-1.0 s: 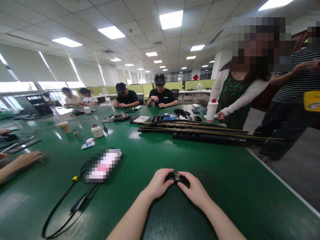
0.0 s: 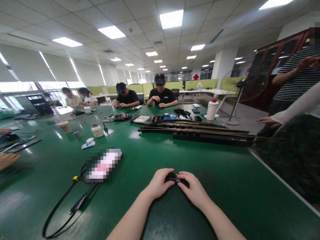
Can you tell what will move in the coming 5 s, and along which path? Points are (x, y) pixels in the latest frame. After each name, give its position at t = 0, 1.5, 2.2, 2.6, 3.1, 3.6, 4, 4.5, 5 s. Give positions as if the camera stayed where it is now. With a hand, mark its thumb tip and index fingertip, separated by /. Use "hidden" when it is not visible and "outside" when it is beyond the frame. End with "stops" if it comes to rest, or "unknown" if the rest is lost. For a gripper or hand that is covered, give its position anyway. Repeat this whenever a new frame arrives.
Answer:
silver coin cell battery: (178, 176) (190, 167) (190, 168) (190, 167) (190, 167) (184, 170) (178, 174) (177, 176) (178, 177)
right hand: (179, 183)/(177, 178) (191, 169)/(190, 164) (191, 169)/(191, 165) (191, 169)/(191, 165) (190, 169)/(191, 165) (185, 172)/(184, 167) (181, 177)/(180, 172) (179, 182)/(175, 177) (180, 184)/(177, 171)

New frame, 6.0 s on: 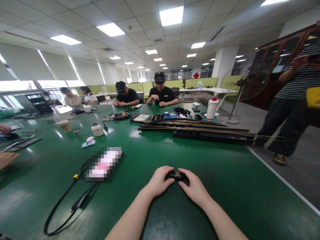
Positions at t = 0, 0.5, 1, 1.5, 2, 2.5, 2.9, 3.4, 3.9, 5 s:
silver coin cell battery: (177, 174) (177, 174) (177, 174) (177, 175) (177, 175) (177, 175) (177, 175) (179, 174) (184, 168) (191, 165)
right hand: (181, 182)/(178, 170) (181, 182)/(177, 170) (181, 181)/(178, 170) (180, 181)/(178, 171) (180, 181)/(177, 172) (179, 181)/(176, 175) (179, 180)/(176, 176) (181, 176)/(179, 172) (186, 171)/(185, 165) (192, 166)/(192, 162)

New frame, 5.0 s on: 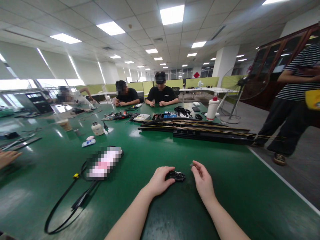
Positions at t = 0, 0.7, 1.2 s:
silver coin cell battery: (191, 165) (190, 164) (181, 171)
right hand: (193, 166)/(192, 162) (190, 166)/(191, 163) (182, 173)/(182, 167)

